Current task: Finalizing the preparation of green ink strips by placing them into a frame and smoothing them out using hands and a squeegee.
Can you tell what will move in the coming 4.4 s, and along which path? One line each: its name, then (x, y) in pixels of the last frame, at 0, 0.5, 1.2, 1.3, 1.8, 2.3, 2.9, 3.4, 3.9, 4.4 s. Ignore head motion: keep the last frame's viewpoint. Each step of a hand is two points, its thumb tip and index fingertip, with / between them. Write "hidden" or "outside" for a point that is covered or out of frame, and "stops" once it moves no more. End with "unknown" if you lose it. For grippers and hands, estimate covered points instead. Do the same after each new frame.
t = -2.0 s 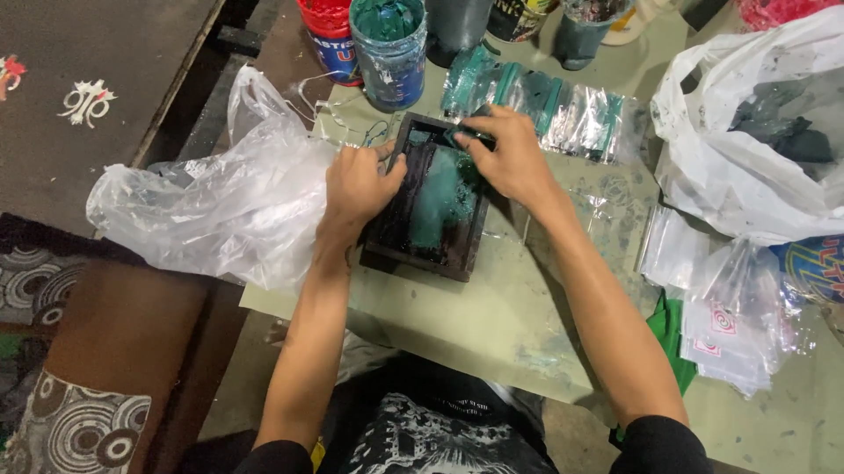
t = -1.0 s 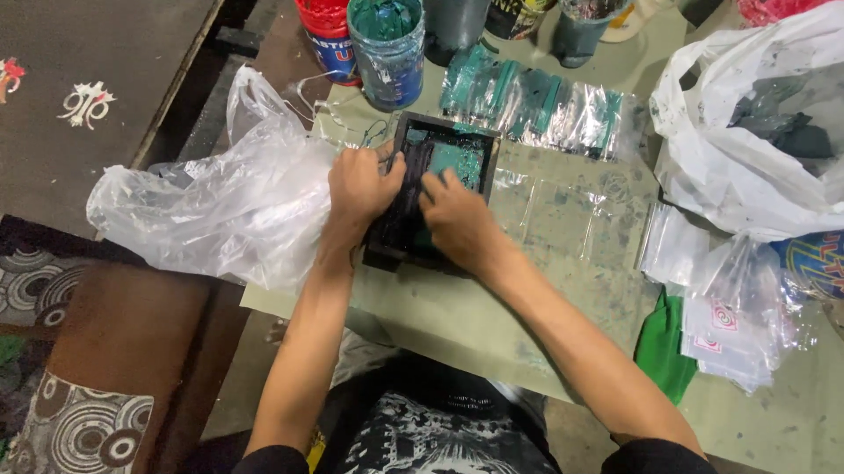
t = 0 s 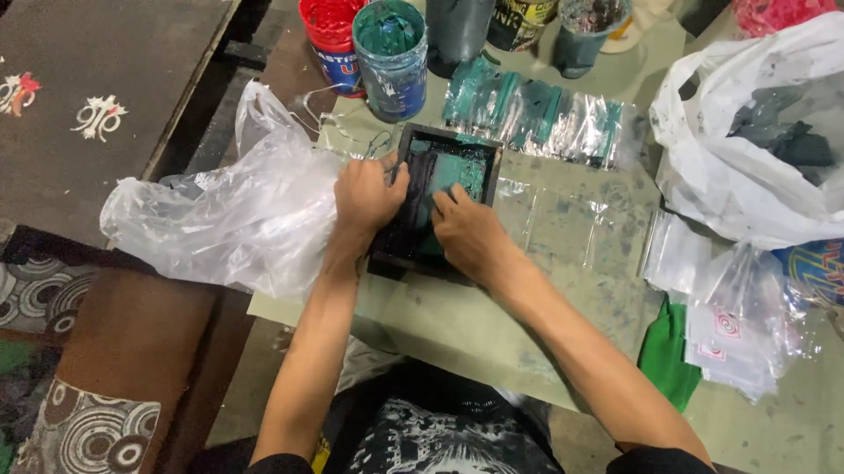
dark wooden screen printing frame: (434, 201) (431, 204) (434, 207) (435, 206) (418, 186) (388, 165) (393, 167) (389, 165) (436, 179) (464, 206)
small green-stained squeegee: (439, 198) (446, 147) (512, 147) (524, 150) (543, 146) (493, 171) (477, 188) (470, 191) (565, 147) (542, 154)
left hand: (402, 166)/(389, 178) (401, 170)/(388, 175) (413, 173)/(393, 170) (407, 175)/(393, 174) (378, 155)/(373, 148) (356, 146)/(355, 134) (359, 146)/(356, 135) (354, 146)/(351, 137) (391, 152)/(389, 147) (422, 170)/(414, 169)
right hand: (446, 224)/(443, 223) (444, 164)/(450, 168) (503, 146)/(496, 136) (520, 147)/(515, 136) (540, 140)/(531, 137) (492, 180)/(482, 170) (476, 203)/(470, 193) (460, 208)/(466, 206) (549, 131)/(543, 120) (537, 147)/(524, 149)

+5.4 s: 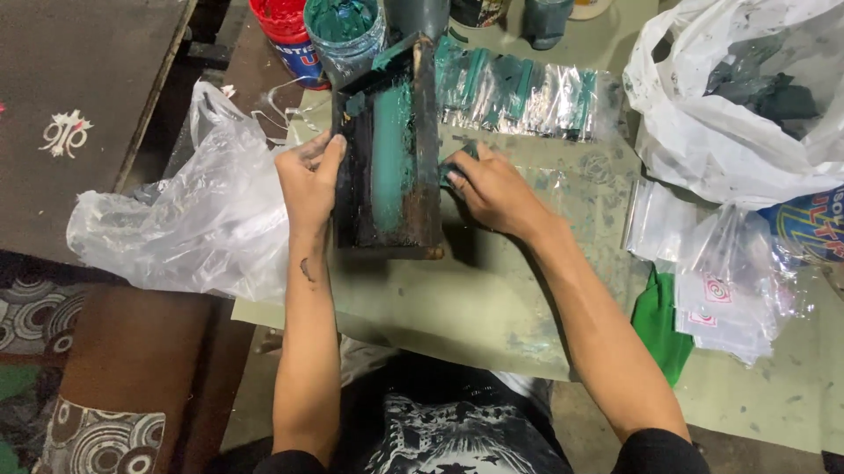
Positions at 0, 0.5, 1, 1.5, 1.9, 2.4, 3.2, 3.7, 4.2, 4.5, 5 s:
dark wooden screen printing frame: (388, 155) (434, 181) (433, 186) stops
small green-stained squeegee: (455, 167) (535, 114) (515, 124) (514, 127) (517, 126) (482, 124) (454, 130) (442, 186) (445, 140) (433, 194) (447, 134)
left hand: (335, 137)/(333, 131) (393, 142)/(381, 136) (391, 151)/(381, 149) (392, 156)/(382, 152) (396, 156)/(385, 153) (396, 160)/(384, 161) (393, 156)/(384, 160) (395, 156)/(385, 161) (394, 155)/(385, 161) (394, 153)/(383, 162) (395, 156)/(383, 169)
right hand: (454, 180)/(456, 176) (545, 110)/(531, 99) (523, 119)/(506, 126) (517, 119)/(503, 131) (520, 120)/(505, 131) (471, 127)/(467, 127) (453, 145)/(450, 147) (451, 199)/(449, 209) (444, 151)/(448, 155) (442, 211)/(437, 210) (443, 146)/(448, 152)

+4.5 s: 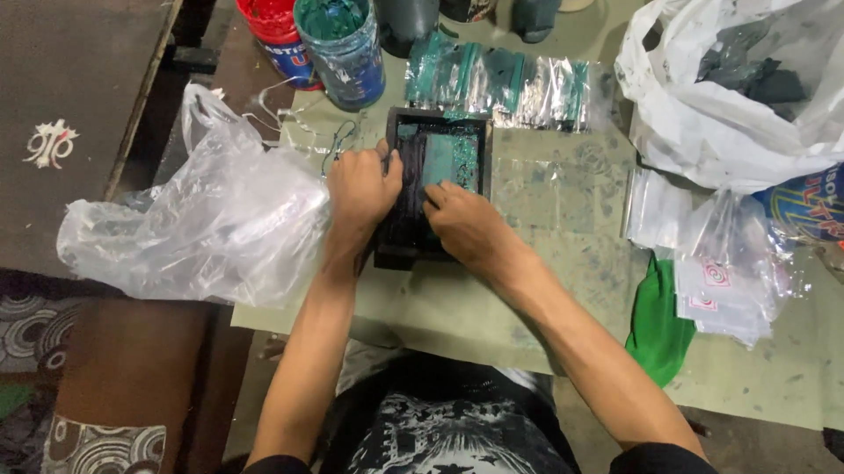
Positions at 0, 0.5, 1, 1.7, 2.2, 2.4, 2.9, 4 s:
dark wooden screen printing frame: (434, 184) (434, 190) (432, 189) (433, 190) (411, 170) (387, 159) (358, 148) (425, 196)
small green-stained squeegee: (431, 195) (443, 135) (433, 189) (524, 131) (532, 123) (526, 126) (443, 177) (506, 135)
left hand: (391, 155)/(379, 165) (392, 158)/(380, 172) (394, 158)/(381, 171) (394, 159)/(384, 154) (361, 148)/(358, 142) (341, 145)/(340, 133) (314, 148)/(320, 141) (386, 166)/(375, 161)
right hand: (441, 212)/(436, 211) (440, 146)/(444, 153) (446, 205)/(436, 204) (519, 126)/(509, 128) (533, 117)/(522, 114) (519, 122)/(509, 120) (440, 190)/(440, 182) (509, 132)/(498, 132)

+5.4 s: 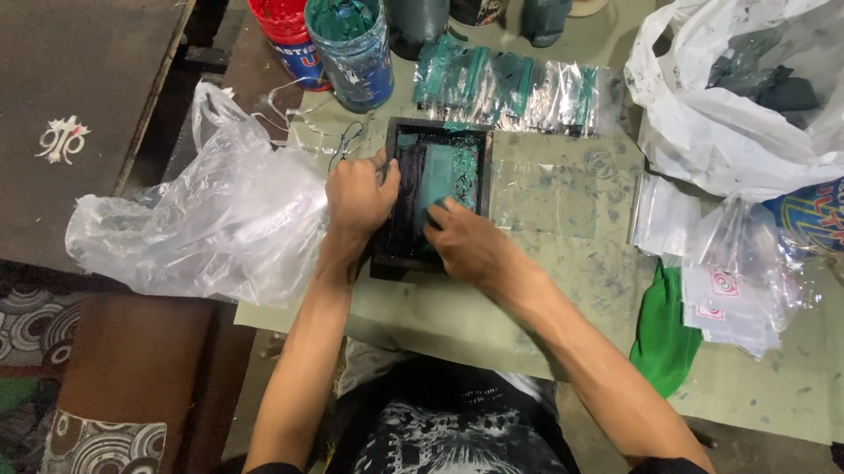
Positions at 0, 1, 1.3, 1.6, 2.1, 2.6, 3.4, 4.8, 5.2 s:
dark wooden screen printing frame: (431, 195) (431, 197) (428, 189) (401, 152) (365, 147) (377, 144) (481, 191) (480, 197) (479, 198)
small green-stained squeegee: (435, 212) (501, 125) (522, 129) (528, 127) (446, 169) (494, 128) (567, 119) (503, 138) (493, 145)
left hand: (388, 163)/(381, 163) (389, 167)/(381, 165) (386, 160)/(376, 158) (348, 148)/(346, 145) (315, 137)/(315, 131) (328, 140)/(336, 141) (437, 158)/(429, 169) (441, 168)/(428, 176) (440, 167)/(430, 163)
right hand: (441, 239)/(431, 236) (486, 125)/(484, 115) (517, 121)/(510, 121) (520, 117)/(511, 121) (450, 176)/(445, 166) (490, 133)/(483, 120) (578, 115)/(562, 121) (489, 154)/(494, 157) (490, 160)/(490, 165)

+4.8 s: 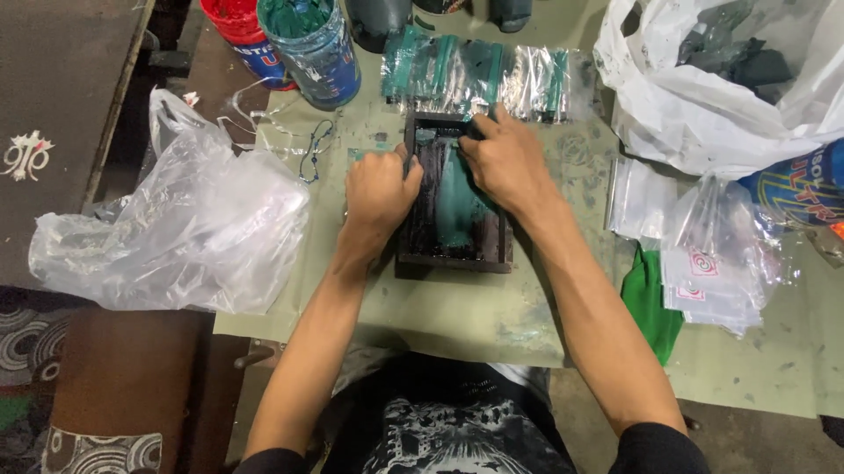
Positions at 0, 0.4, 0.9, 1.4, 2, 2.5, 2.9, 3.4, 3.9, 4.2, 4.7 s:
dark wooden screen printing frame: (455, 191) (455, 192) (455, 194) (453, 194) (457, 193) (454, 196) (457, 194) (457, 196) (452, 181) (434, 158) (384, 134)
small green-stained squeegee: (473, 130) (465, 138) (461, 212) (464, 145) (473, 162) (461, 167) (491, 170) (564, 118) (562, 116) (555, 110) (466, 157)
left hand: (414, 163)/(402, 172) (413, 163)/(403, 159) (413, 163)/(401, 166) (413, 163)/(397, 180) (416, 164)/(401, 171) (415, 165)/(401, 173) (415, 167)/(401, 168) (414, 166)/(404, 161) (403, 152)/(397, 159) (378, 135)/(377, 137) (350, 120)/(359, 122)
right hand: (460, 147)/(466, 150) (463, 153)/(464, 159) (479, 233)/(463, 233) (465, 157)/(465, 159) (476, 185)/(465, 181) (464, 186)/(458, 187) (466, 174)/(462, 175) (555, 105)/(547, 108) (559, 107)/(551, 106) (550, 102)/(543, 103) (466, 170)/(460, 158)

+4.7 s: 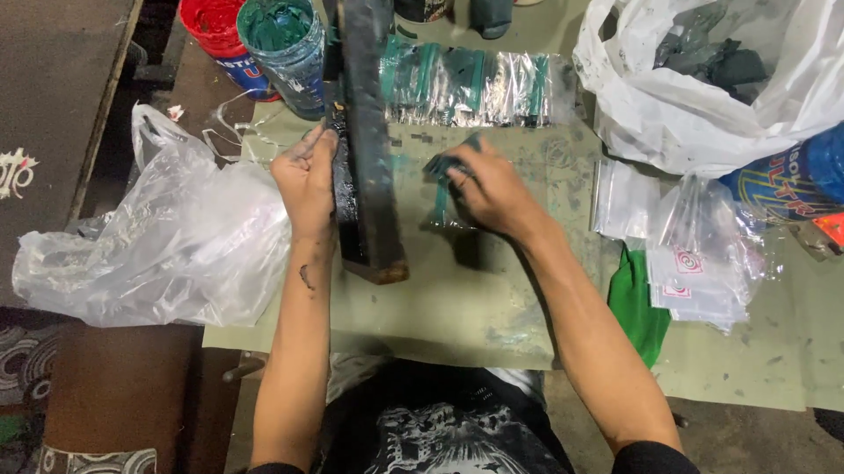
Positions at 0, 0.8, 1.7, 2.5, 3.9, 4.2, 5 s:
dark wooden screen printing frame: (365, 142) (321, 139) (474, 185) (500, 197) stops
small green-stained squeegee: (450, 162) (395, 179) (601, 96) (586, 123) (538, 153) (516, 144) (506, 193)
left hand: (331, 130)/(340, 131) (309, 122)/(329, 131) (420, 152)/(415, 142) (455, 169)/(444, 162) (456, 172)/(442, 171) stops
right hand: (450, 175)/(444, 164) (396, 199)/(401, 190) (622, 99)/(603, 94) (602, 124)/(582, 126) (523, 155)/(525, 150) (506, 153)/(505, 147) (508, 206)/(499, 208)

